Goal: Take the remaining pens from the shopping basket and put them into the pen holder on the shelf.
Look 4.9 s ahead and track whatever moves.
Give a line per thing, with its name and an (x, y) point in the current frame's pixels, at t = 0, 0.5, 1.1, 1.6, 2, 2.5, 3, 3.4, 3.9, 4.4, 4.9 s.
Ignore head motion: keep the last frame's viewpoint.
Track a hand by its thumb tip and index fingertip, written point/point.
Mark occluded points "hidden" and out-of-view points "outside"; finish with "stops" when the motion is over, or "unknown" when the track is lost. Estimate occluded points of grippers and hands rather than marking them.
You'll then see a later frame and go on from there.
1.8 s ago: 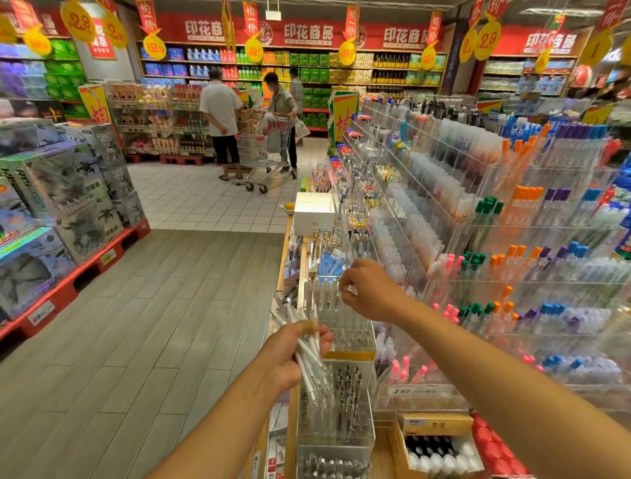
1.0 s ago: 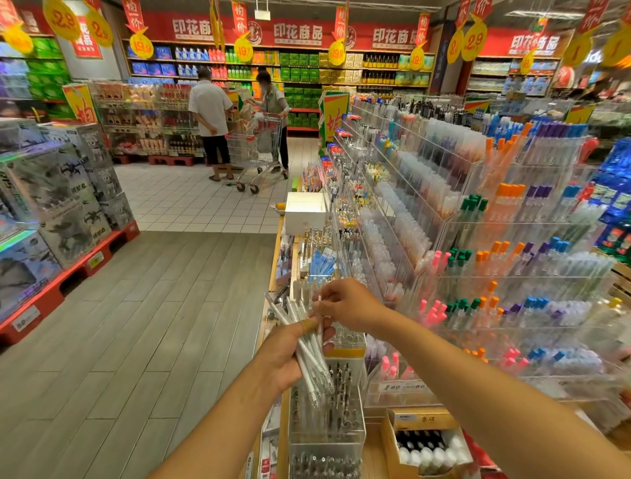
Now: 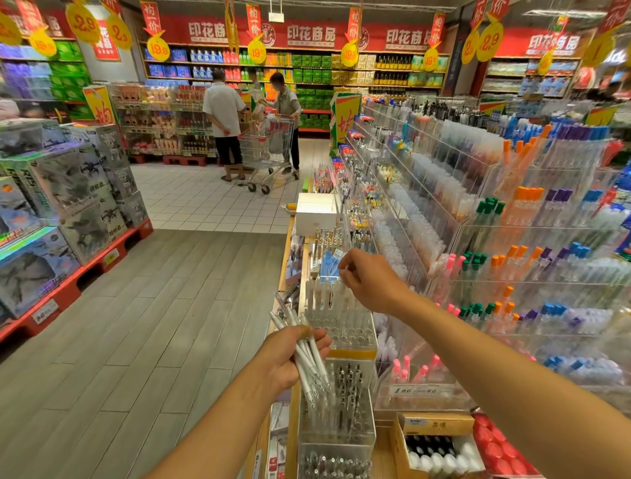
bunch of white pens: (311, 363) (308, 360) (308, 356) (304, 363) (298, 360) (300, 361) (303, 357) (307, 355) (293, 353) stops
white pen: hidden hidden (320, 335) (334, 293) (334, 296) (332, 313) hidden hidden hidden hidden hidden
white pen: hidden hidden hidden hidden hidden hidden hidden (315, 340) (316, 314) (325, 283) (319, 291)
left hand: (317, 336)/(326, 338) (318, 334)/(323, 335) (323, 325)/(332, 326) (315, 337)/(321, 339) (314, 335)/(315, 337) (314, 339)/(316, 339) (326, 335)/(326, 326) (322, 327)/(328, 322) (310, 324)/(314, 327) (302, 328)/(303, 332) (301, 332)/(308, 336)
right hand: (343, 267)/(341, 268) (334, 285)/(331, 288) (313, 307)/(321, 312) (337, 267)/(336, 267) (335, 268)/(333, 267) (324, 284)/(320, 285) (321, 286)/(320, 269) (306, 305)/(314, 306) (323, 279)/(319, 279) (329, 256)/(324, 253) (325, 264)/(317, 262)

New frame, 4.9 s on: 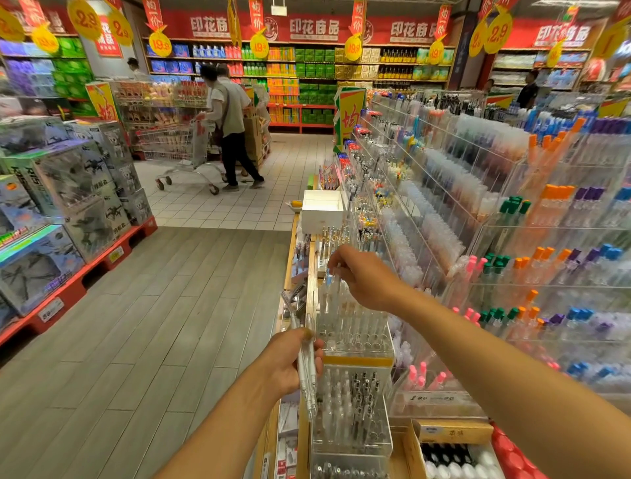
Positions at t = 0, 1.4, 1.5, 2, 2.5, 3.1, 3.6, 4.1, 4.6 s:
bunch of white pens: (307, 365) (312, 360) (310, 359) (303, 368) (297, 366) (295, 363) (303, 362) (342, 363) (338, 369)
white pen: hidden (327, 330) (327, 326) (333, 294) (325, 295) (323, 313) hidden hidden hidden
white pen: hidden hidden hidden hidden hidden hidden hidden (355, 351) (368, 339)
left hand: (314, 339)/(322, 343) (330, 321)/(339, 320) (330, 319)/(341, 320) (316, 328)/(327, 334) (314, 330)/(319, 332) (309, 333)/(316, 333) (324, 328)/(329, 330) (365, 324)/(377, 328) (359, 338)/(370, 344)
right hand: (340, 267)/(331, 266) (330, 286)/(321, 288) (335, 286)/(323, 291) (344, 256)/(349, 263) (323, 268)/(333, 273) (317, 290)/(328, 289) (320, 294)/(324, 282) (367, 312)/(354, 303) (383, 294)/(386, 299)

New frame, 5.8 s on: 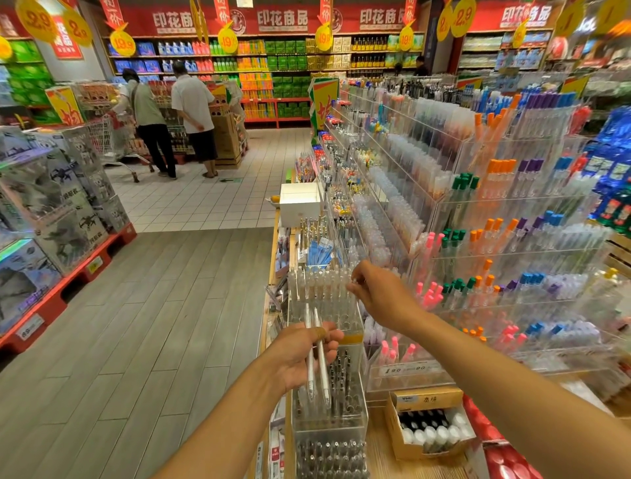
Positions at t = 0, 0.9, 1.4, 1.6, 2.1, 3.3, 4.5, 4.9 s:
bunch of white pens: (315, 356) (321, 346) (311, 338) (304, 342) (305, 341) (321, 301) (330, 301) hidden
white pen: hidden (328, 349) (333, 326) (340, 289) (345, 287) hidden hidden hidden
left hand: (332, 333)/(338, 329) (340, 332)/(350, 323) (335, 317)/(340, 309) (323, 321)/(329, 314) (309, 314)/(317, 318) (320, 282)/(326, 282) (335, 295)/(337, 293) (330, 305)/(332, 309)
right hand: (347, 282)/(356, 284) (324, 317)/(332, 314) (337, 295)/(332, 292) (350, 256)/(343, 257) (350, 258)/(344, 259) (348, 285)/(351, 277) (353, 286)/(353, 281) (371, 293)/(364, 289)

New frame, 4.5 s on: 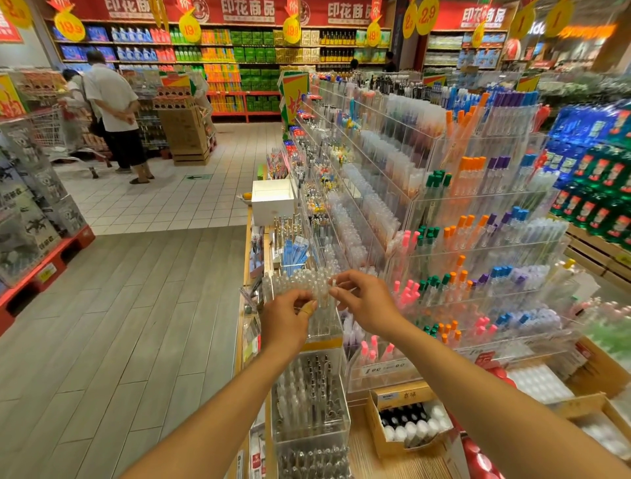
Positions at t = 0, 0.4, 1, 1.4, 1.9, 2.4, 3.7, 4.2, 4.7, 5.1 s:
left hand: (313, 300)/(315, 298) (308, 310)/(310, 315) (406, 377)/(418, 385) outside outside outside outside outside outside outside
right hand: (331, 289)/(332, 284) (350, 295)/(342, 292) (552, 414)/(512, 414) outside outside outside outside outside outside outside

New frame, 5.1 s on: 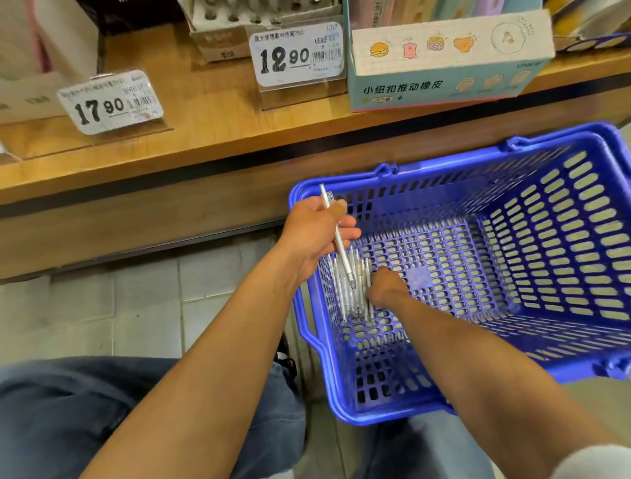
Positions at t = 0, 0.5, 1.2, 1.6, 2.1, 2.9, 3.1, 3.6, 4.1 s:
bunch of white pens: (353, 287) (353, 287) (353, 287) (353, 287) (353, 287) (353, 287) (353, 287) (353, 287) (325, 244)
white pen: (338, 237) (330, 240) (325, 239) (317, 240) (318, 244) (323, 242) (321, 241) (322, 239) hidden
white pen: (369, 286) (375, 279) (332, 241) (321, 240) hidden hidden hidden hidden hidden
white pen: hidden hidden (378, 303) (372, 288) (375, 251) (333, 242) hidden hidden hidden
white pen: hidden hidden hidden hidden hidden hidden hidden (372, 268) (338, 236)
left hand: (341, 203)/(344, 206) (338, 207)/(341, 208) (335, 207)/(346, 208) (325, 202)/(332, 208) (336, 199)/(337, 207) (339, 211)/(340, 207) (335, 210)/(334, 206) (337, 204)/(335, 204) (366, 184)/(349, 205)
right hand: (372, 291)/(377, 286) (370, 277)/(379, 276) (350, 251)/(356, 248) (370, 290)/(378, 286) (373, 246)/(374, 249) (365, 262)/(370, 271) (362, 281)/(368, 283) (370, 267)/(383, 275) (331, 246)/(337, 241)

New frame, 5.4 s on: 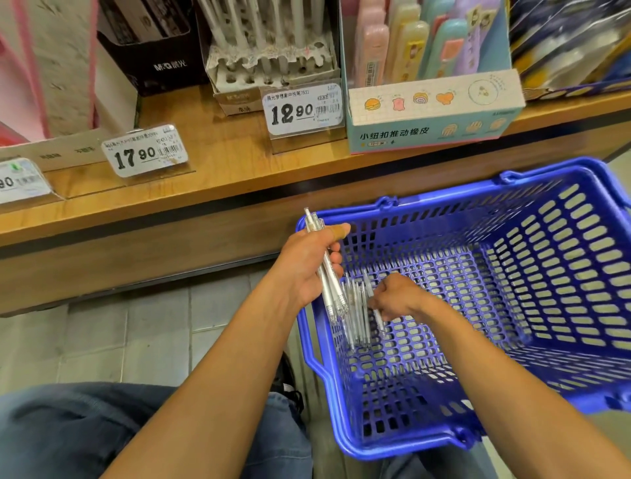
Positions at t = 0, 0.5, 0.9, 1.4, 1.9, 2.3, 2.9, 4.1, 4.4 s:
white pen: (374, 301) (335, 260) hidden hidden hidden hidden hidden hidden hidden
white pen: hidden hidden hidden (369, 305) (357, 267) hidden hidden hidden hidden
left hand: (351, 232)/(345, 236) (362, 219)/(343, 230) (347, 237)/(336, 235) (346, 225)/(342, 235) (355, 222)/(347, 237) (342, 226)/(344, 232) (337, 225)/(337, 228) (337, 228)/(338, 230) (335, 229)/(332, 230)
right hand: (370, 303)/(378, 307) (331, 275)/(336, 260) (370, 292)/(371, 299) (366, 304)/(381, 287) (354, 256)/(356, 245) (362, 252)/(363, 259) (371, 305)/(376, 308) (351, 239)/(346, 242) (370, 310)/(378, 298)

